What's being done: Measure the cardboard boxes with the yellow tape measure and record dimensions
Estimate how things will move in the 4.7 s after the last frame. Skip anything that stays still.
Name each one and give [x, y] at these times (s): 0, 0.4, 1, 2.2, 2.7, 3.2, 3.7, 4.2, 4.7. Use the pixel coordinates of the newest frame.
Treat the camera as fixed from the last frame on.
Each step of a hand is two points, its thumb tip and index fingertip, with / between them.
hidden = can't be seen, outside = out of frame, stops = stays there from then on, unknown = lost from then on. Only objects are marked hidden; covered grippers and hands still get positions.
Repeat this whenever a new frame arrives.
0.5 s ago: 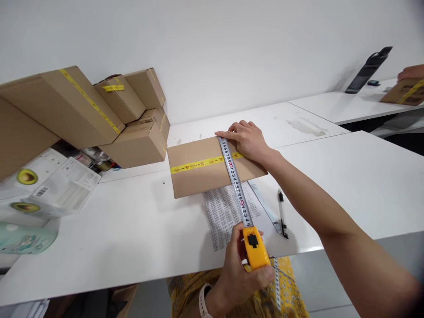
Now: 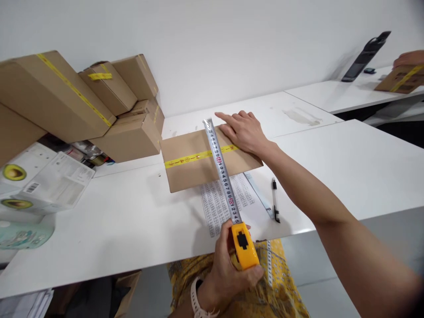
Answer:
yellow tape measure: [244, 246] [226, 242] [229, 247] [193, 215] [196, 218] stops
cardboard box with yellow tape stripe: [209, 156] [206, 176] [201, 161] stops
black and clear pen: [275, 201] [275, 201] [275, 201] [299, 207] [270, 208] [280, 205] stops
left hand: [261, 269]/[237, 222] [237, 260]/[226, 226] [240, 266]/[227, 227] [223, 229]/[221, 212] [250, 240]/[252, 219] stops
right hand: [221, 127]/[216, 118] [225, 152]/[227, 138] [262, 143]/[245, 133] [279, 196]/[271, 187] [246, 199]/[246, 200] [246, 203]/[256, 208] stops

